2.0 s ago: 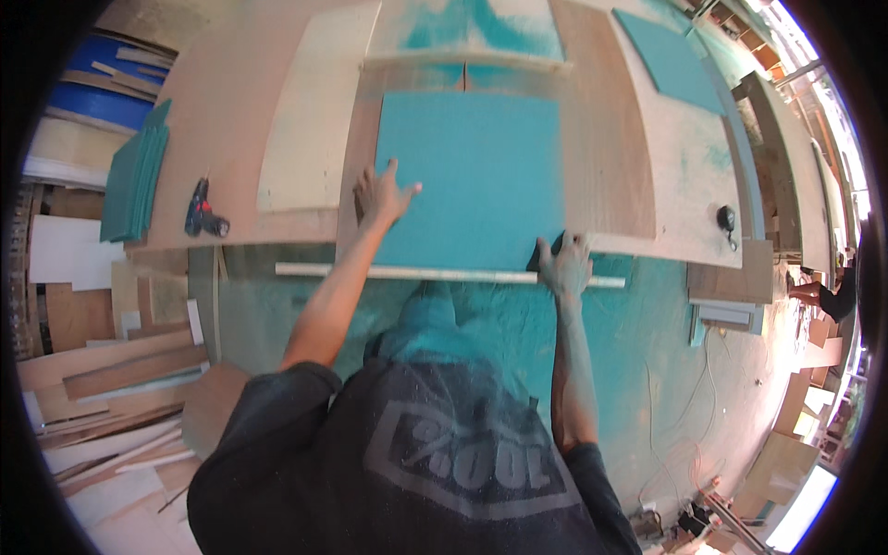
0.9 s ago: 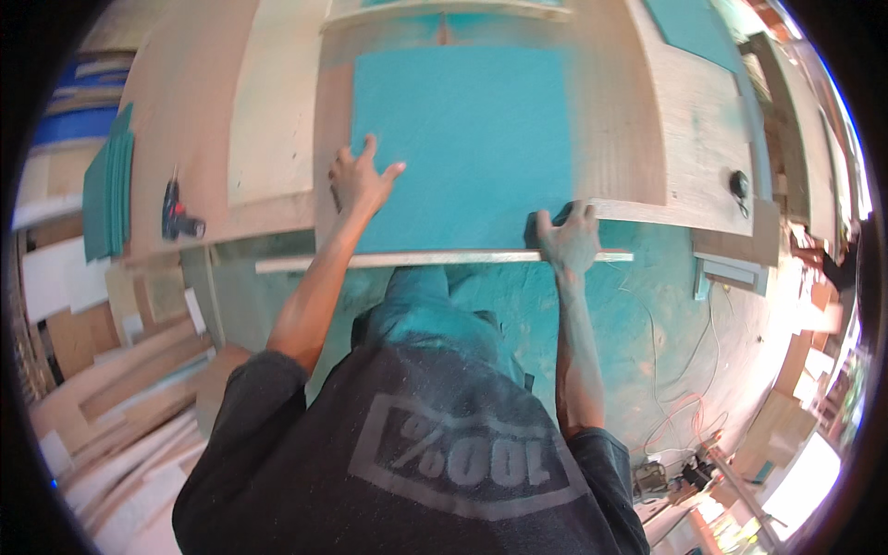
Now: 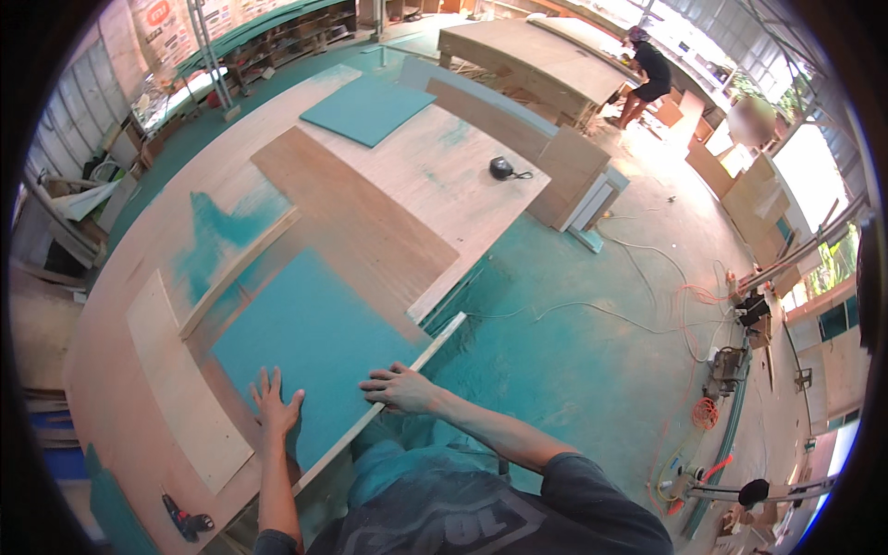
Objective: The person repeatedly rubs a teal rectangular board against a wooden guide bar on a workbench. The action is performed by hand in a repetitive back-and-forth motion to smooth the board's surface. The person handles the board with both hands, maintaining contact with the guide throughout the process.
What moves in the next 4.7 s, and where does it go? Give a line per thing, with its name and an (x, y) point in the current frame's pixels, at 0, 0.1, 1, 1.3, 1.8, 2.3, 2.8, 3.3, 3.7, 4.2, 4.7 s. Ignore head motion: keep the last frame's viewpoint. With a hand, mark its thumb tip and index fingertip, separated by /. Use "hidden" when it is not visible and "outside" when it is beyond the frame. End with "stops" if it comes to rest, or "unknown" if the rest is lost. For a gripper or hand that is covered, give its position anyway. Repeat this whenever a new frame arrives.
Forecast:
teal rectangular board: (314, 347) (315, 347) (258, 289) (237, 258) (217, 222) (252, 283) (308, 356) stops
wooden sliding sled with guide bars: (372, 413) (380, 413) (296, 348) (269, 311) (239, 271) (290, 349) (360, 429) (364, 427) (368, 433) stops
left hand: (302, 395)/(277, 370) (304, 398)/(277, 373) (250, 317)/(232, 296) (229, 284)/(215, 266) (209, 250)/(195, 241) (250, 315)/(228, 300) (312, 389)/(280, 369) (301, 393)/(261, 397) (303, 396)/(263, 401) (308, 402)/(269, 407) (309, 402)/(265, 401)
right hand: (389, 410)/(367, 397) (390, 412)/(370, 399) (318, 328)/(301, 316) (286, 291)/(274, 280) (255, 254)/(248, 246) (316, 325)/(306, 316) (392, 406)/(382, 390) (393, 352)/(411, 321) (393, 354)/(412, 322) (402, 357)/(421, 327) (390, 378)/(381, 340)

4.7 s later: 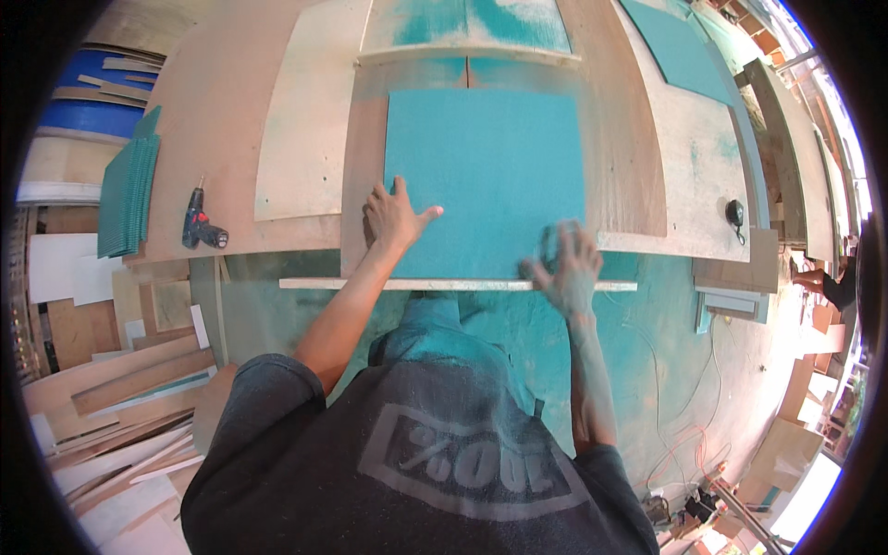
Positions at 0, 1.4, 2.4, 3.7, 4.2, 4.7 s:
teal rectangular board: (484, 182) (481, 43) (484, 58) (487, 183) stops
wooden sliding sled with guide bars: (458, 284) (463, 109) (468, 133) (459, 284) (461, 290) (461, 291)
left hand: (439, 211)/(396, 174) (443, 39)/(428, 19) (447, 56)/(427, 36) (439, 188)/(392, 163) (440, 188)/(393, 165) (439, 196)/(393, 172)
right hand: (532, 264)/(559, 229) (491, 105)/(498, 92) (496, 134)/(500, 121) (565, 239)/(590, 232) (570, 240)/(594, 233) (571, 245)/(593, 243)

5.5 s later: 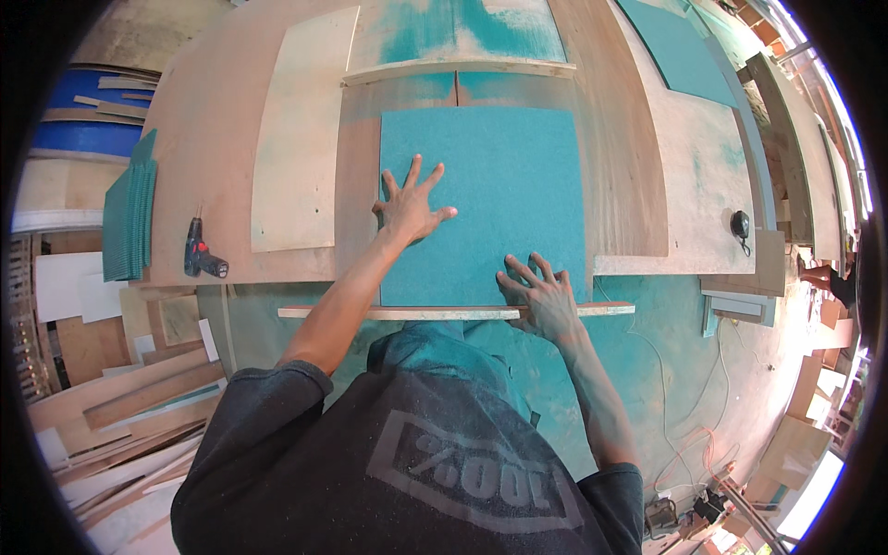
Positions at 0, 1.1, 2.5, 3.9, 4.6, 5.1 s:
teal rectangular board: (483, 204) (474, 62) (482, 145) (483, 208) stops
wooden sliding sled with guide bars: (455, 314) (456, 138) (457, 247) (455, 317) stops
left hand: (452, 215)/(440, 165) (443, 68)/(436, 39) (447, 153)/(438, 114) (440, 216)/(389, 189) (433, 228)/(388, 200) (429, 232)/(392, 201)
right hand: (518, 320)/(502, 274) (515, 138)/(495, 109) (525, 241)/(503, 219) (572, 266)/(596, 259) (573, 274)/(591, 269) (565, 273)/(588, 260)

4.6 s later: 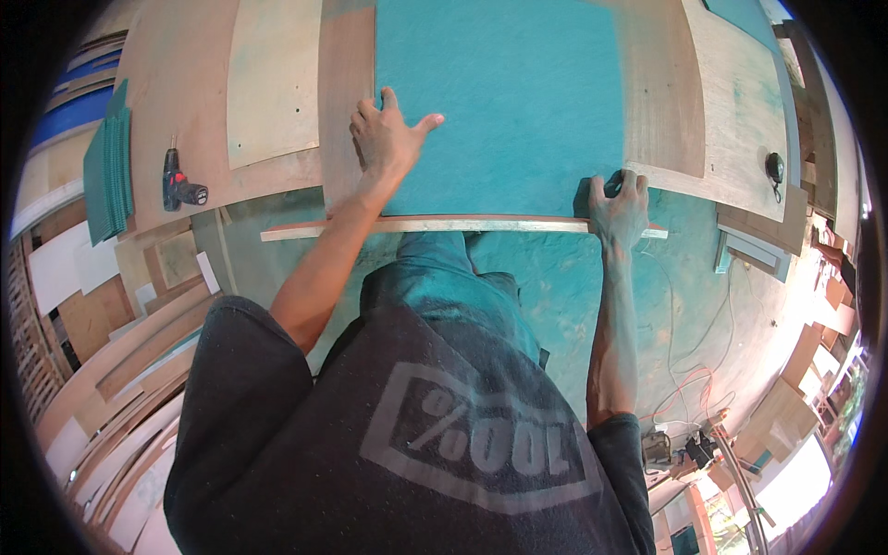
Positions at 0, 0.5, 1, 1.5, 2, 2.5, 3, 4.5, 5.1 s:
teal rectangular board: (499, 100) (501, 102) (503, 96) (499, 36) outside outside outside (511, 93) (505, 93)
wooden sliding sled with guide bars: (465, 223) (467, 217) (469, 218) (470, 145) (465, 66) outside outside (483, 195) (476, 199)
left hand: (438, 119)/(384, 90) (433, 124)/(389, 92) (448, 118)/(446, 73) (444, 54)/(442, 15) outside outside outside (432, 113)/(420, 78) (432, 122)/(390, 93)
right hand: (601, 179)/(620, 178) (592, 177)/(617, 167) (530, 218)/(508, 171) (536, 140)/(506, 96) (530, 69)/(503, 28) outside outside (509, 217)/(503, 175) (595, 171)/(628, 167)

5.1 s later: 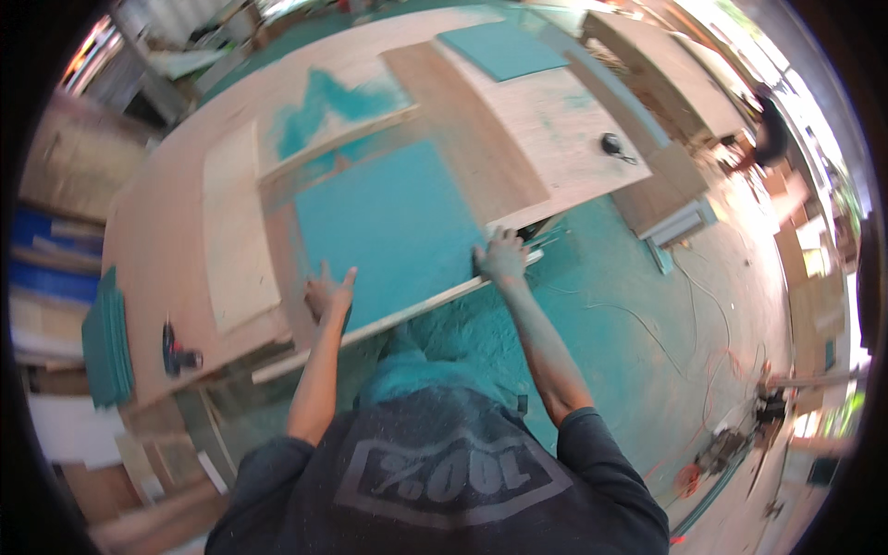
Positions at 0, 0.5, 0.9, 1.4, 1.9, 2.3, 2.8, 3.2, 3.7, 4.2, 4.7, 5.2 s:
wooden sliding sled with guide bars: (402, 315) (397, 318) (396, 322) (397, 329) (398, 334) (396, 332) (398, 333) (407, 327) (420, 306) (423, 310) (412, 306) (409, 300)
left hand: (351, 272)/(318, 262) (350, 273)/(317, 281) (352, 272)/(320, 281) (356, 272)/(322, 283) (358, 278)/(318, 284) (355, 276)/(318, 283) (355, 280)/(318, 285) (347, 291)/(314, 293) (350, 267)/(329, 231) (356, 275)/(339, 241) (353, 272)/(336, 237) (350, 268)/(335, 229)
right hand: (474, 250)/(497, 233) (472, 251)/(490, 240) (471, 248)/(490, 237) (478, 247)/(499, 233) (481, 252)/(501, 238) (479, 252)/(500, 237) (480, 254)/(502, 242) (474, 260)/(493, 247) (427, 301)/(417, 268) (431, 300)/(408, 269) (419, 287)/(404, 263) (417, 281)/(401, 257)

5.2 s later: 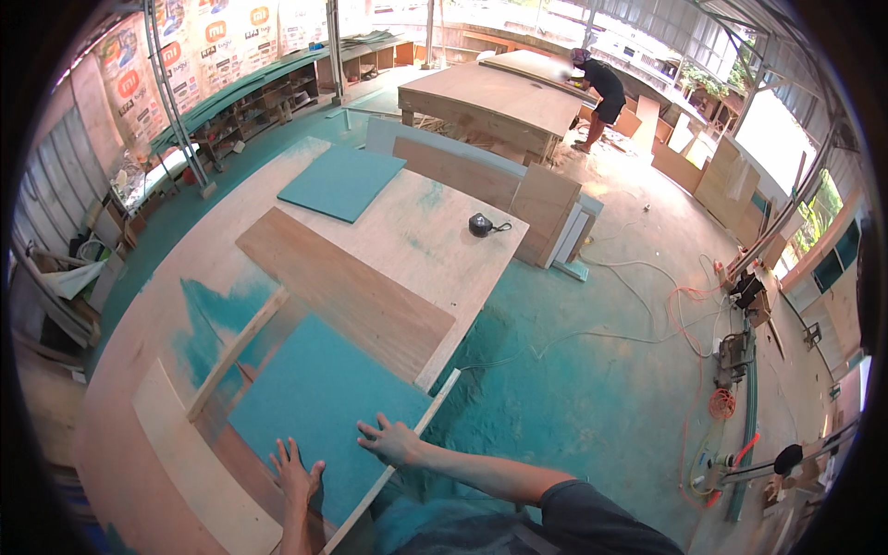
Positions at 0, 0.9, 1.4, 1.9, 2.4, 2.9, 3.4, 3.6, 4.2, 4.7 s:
teal rectangular board: (327, 407) (312, 393) (301, 387) (291, 386) (288, 380) (276, 367) (250, 344) (236, 326) (246, 323) (318, 399)
wooden sliding sled with guide bars: (391, 470) (368, 457) (360, 447) (339, 455) (333, 450) (318, 433) (286, 403) (265, 383) (281, 380) (382, 463)
left hand: (323, 469)/(289, 441) (306, 451)/(270, 425) (299, 439)/(269, 415) (289, 428)/(260, 405) unknown
right hand: (388, 454)/(361, 441) (363, 435)/(343, 427) (353, 427)/(332, 417) (350, 412)/(324, 405) (351, 405)/(329, 400) (339, 395)/(308, 385) (309, 367)/(279, 356) (288, 350)/(258, 338) (289, 361)/(274, 349) (383, 446)/(358, 435)

